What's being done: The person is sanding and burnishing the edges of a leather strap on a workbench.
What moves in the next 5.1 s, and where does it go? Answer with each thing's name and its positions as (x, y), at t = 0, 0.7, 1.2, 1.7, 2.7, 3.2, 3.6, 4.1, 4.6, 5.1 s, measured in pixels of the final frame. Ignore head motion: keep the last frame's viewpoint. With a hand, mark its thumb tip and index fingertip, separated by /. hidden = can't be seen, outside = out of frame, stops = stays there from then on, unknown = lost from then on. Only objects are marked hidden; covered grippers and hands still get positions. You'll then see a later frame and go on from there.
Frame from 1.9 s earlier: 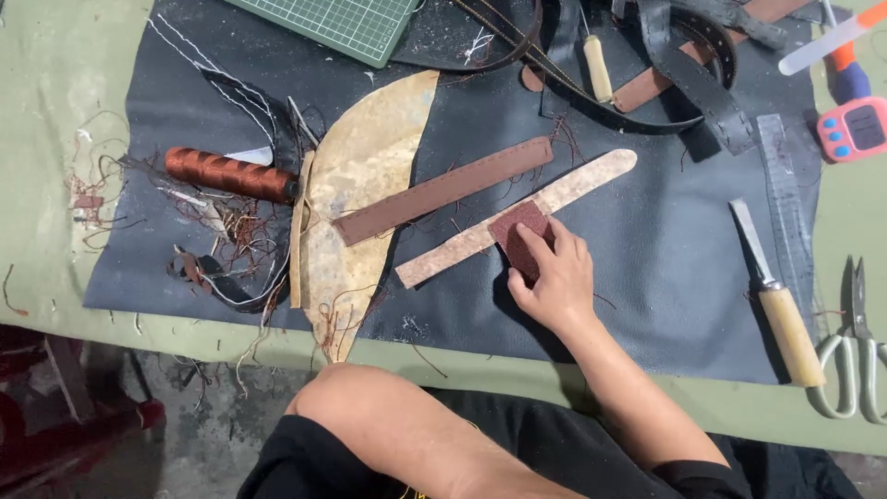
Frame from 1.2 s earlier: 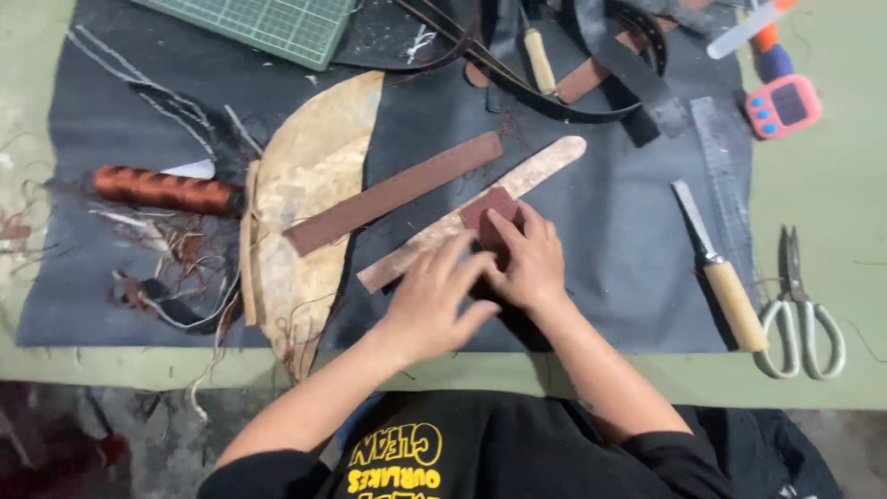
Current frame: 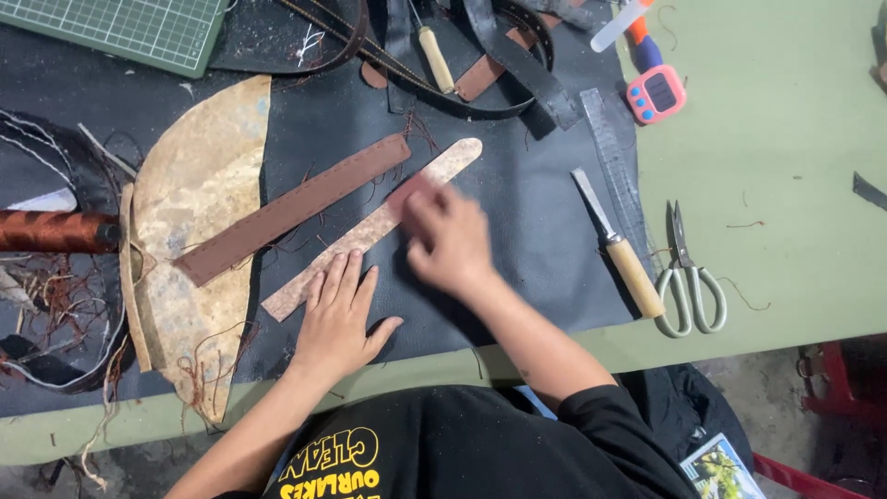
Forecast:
folded reddish-brown sandpaper: (414, 205) (443, 190) (407, 212) (393, 234) (427, 210) (425, 210) (408, 229) (398, 235) (383, 262) (416, 248)
left hand: (400, 320)/(375, 269) (400, 319)/(374, 268) (400, 320)/(374, 269) (400, 320)/(374, 269) (390, 312)/(360, 269) (387, 309)/(360, 270) (383, 308)/(359, 271) (376, 301)/(353, 270) (379, 308)/(355, 273) (359, 304)/(347, 276)
right hand: (410, 245)/(408, 199) (431, 231)/(433, 187) (406, 251)/(406, 205) (395, 268)/(393, 219) (416, 243)/(425, 197) (414, 243)/(423, 199) (402, 266)/(404, 224) (400, 273)/(395, 233) (390, 291)/(381, 252) (410, 280)/(415, 232)

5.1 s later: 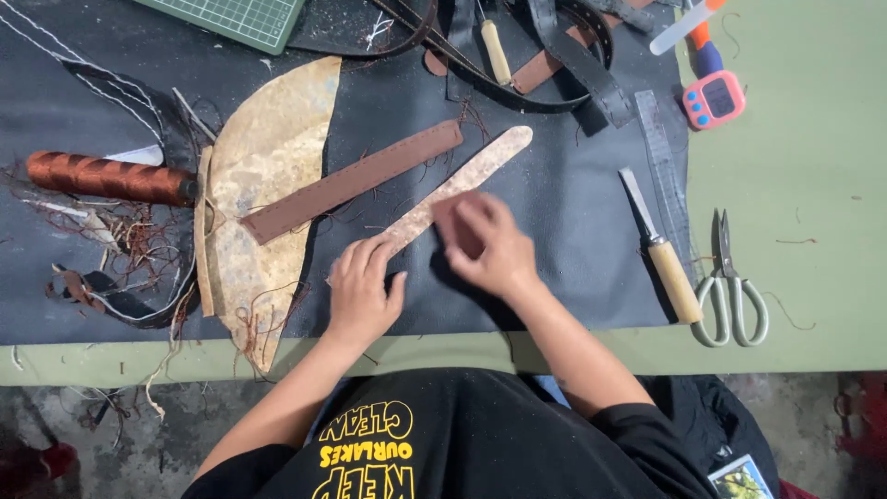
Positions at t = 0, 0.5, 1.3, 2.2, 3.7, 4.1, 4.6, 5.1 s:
folded reddish-brown sandpaper: (460, 225) (422, 251) (473, 207) (450, 210) (401, 252) (426, 228) (443, 220) (442, 212)
mottled tan leather strap with rounded tip: (431, 207) (415, 224) (423, 219) (420, 219) (418, 221) (414, 224) (416, 225) (423, 219)
left hand: (401, 274)/(393, 245) (368, 278)/(352, 254) stops
right hand: (451, 255)/(461, 209) (415, 288)/(417, 239) (454, 238)/(472, 193) (436, 245)/(445, 207) (399, 287)/(389, 257) (414, 261)/(407, 233) (424, 248)/(419, 225) (420, 246)/(420, 213)

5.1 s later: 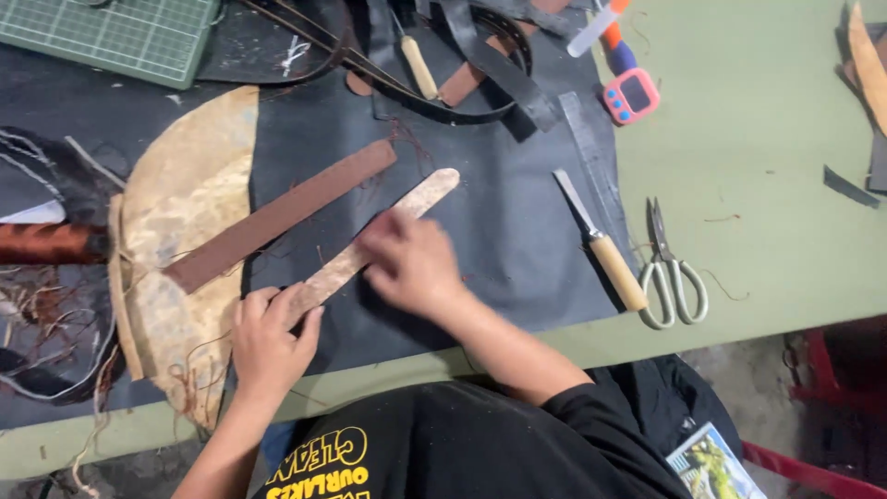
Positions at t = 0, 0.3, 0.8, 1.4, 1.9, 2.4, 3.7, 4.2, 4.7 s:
folded reddish-brown sandpaper: (384, 238) (385, 251) (378, 248) (402, 237) (389, 247) (386, 245) (481, 185) (470, 184) (432, 207)
mottled tan leather strap with rounded tip: (366, 247) (367, 248) (367, 245) (367, 249) (360, 255) (360, 254) (356, 257) (346, 258) (347, 252)
left hand: (318, 309)/(299, 287) (318, 310)/(299, 287) (319, 309)/(300, 284) (319, 312)/(301, 288) (316, 314)/(298, 294) (315, 314)/(298, 294) (374, 277)/(357, 243) (406, 223)/(395, 206) (400, 223)/(394, 215)
right hand: (365, 276)/(361, 243) (379, 285)/(371, 251) (376, 283)/(366, 250) (391, 270)/(386, 237) (382, 277)/(376, 244) (380, 276)/(372, 245) (521, 167)/(484, 165) (487, 180)/(470, 146) (428, 212)/(449, 158)

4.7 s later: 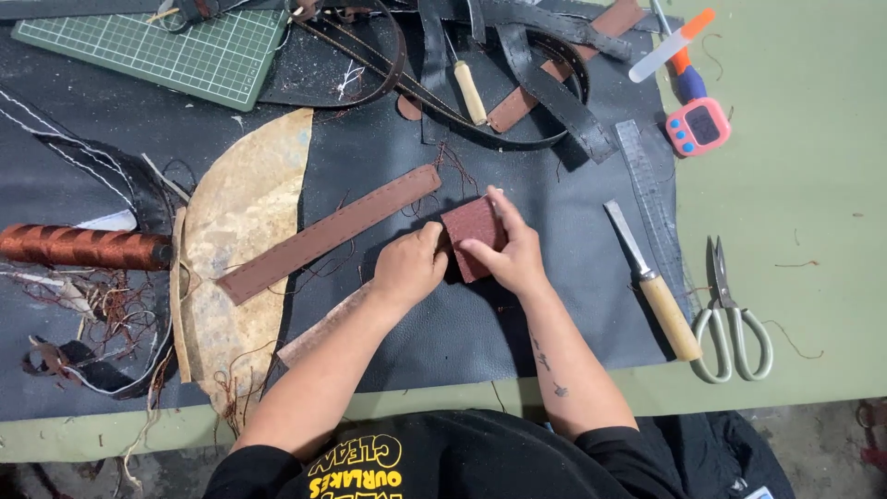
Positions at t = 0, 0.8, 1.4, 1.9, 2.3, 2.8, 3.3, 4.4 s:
folded reddish-brown sandpaper: (474, 237) (468, 228) (470, 224) (484, 212) (495, 199) (527, 190) (501, 199) (500, 191)
mottled tan leather strap with rounded tip: (387, 277) (386, 277) (383, 278) (381, 278) (384, 281) (450, 337) (432, 287) (422, 285)
left hand: (441, 251)/(435, 243) (442, 256)/(430, 248) (445, 254)/(434, 237) (448, 256)/(440, 226) (451, 256)/(443, 223) (491, 319)/(467, 261) (454, 220)/(464, 220) (449, 221)/(465, 246)
right hand: (470, 242)/(495, 189) (450, 251)/(483, 193) (454, 250)/(491, 188) (463, 229)/(505, 179) (470, 210)/(519, 168) (504, 197)/(545, 167) (474, 210)/(520, 166) (474, 210)/(514, 162)

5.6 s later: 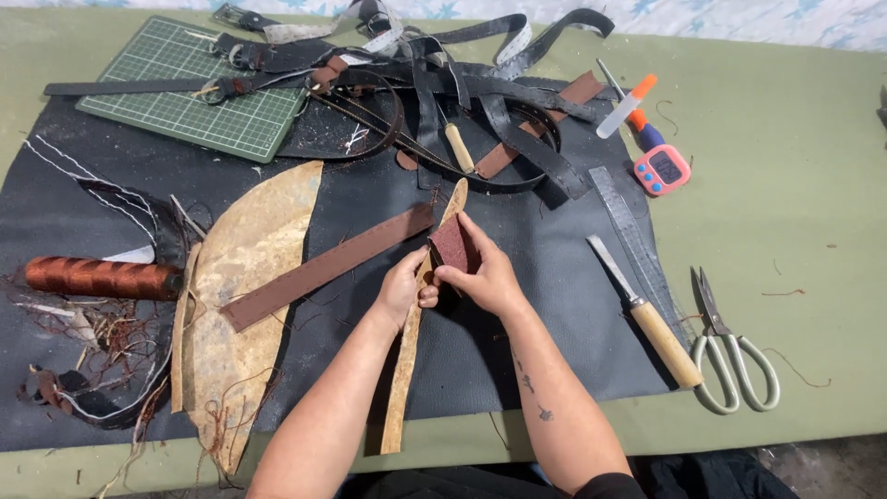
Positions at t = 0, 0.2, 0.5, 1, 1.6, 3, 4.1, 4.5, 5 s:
folded reddish-brown sandpaper: (455, 247) (483, 230) (459, 240) (462, 239) (481, 229) (464, 253) (507, 235) (483, 254) (460, 273)
mottled tan leather strap with rounded tip: (413, 312) (422, 314) (418, 323) (413, 321) (416, 330) (420, 333) (450, 301) (441, 304) (433, 306)
left hand: (430, 248)/(444, 263) (447, 262)/(454, 247) (447, 270)/(447, 237) (455, 286)/(455, 249) (466, 300)/(468, 261) (461, 274)/(468, 281) (464, 302)/(473, 284) (460, 309)/(464, 297) (460, 316)/(458, 305)
right hand: (432, 272)/(458, 209) (457, 245)/(493, 199) (443, 258)/(466, 212) (454, 257)/(475, 216) (463, 241)/(488, 207) (452, 258)/(471, 216) (501, 229)/(500, 225) (480, 245)/(481, 244) (451, 270)/(452, 261)

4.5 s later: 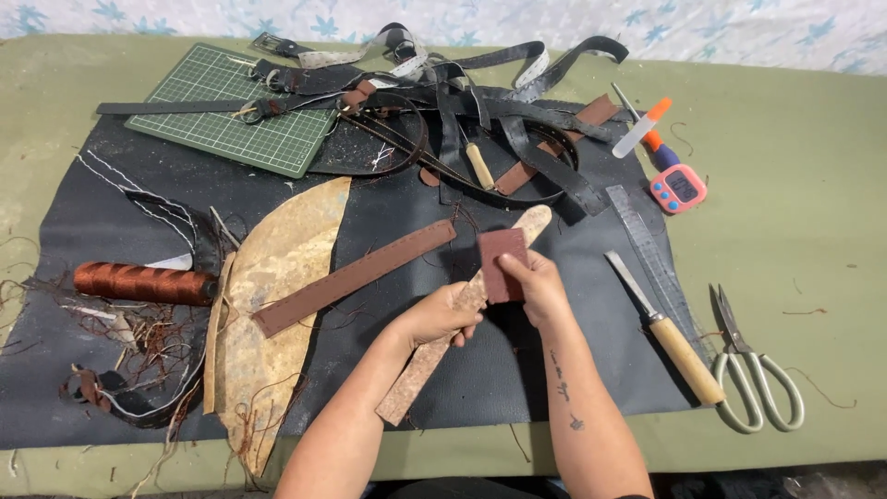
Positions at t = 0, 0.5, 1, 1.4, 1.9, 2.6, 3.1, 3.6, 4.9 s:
folded reddish-brown sandpaper: (503, 265) (481, 282) (497, 261) (512, 248) (495, 262) (510, 253) (519, 249) (512, 254) (508, 261)
right hand: (500, 256)/(501, 255) (472, 279)/(474, 271) (494, 255)/(495, 249) (503, 242)/(506, 244) (491, 252)/(499, 256) (505, 246)/(507, 245) (511, 237)/(517, 237) (506, 247)/(510, 241) (506, 251)/(510, 247)

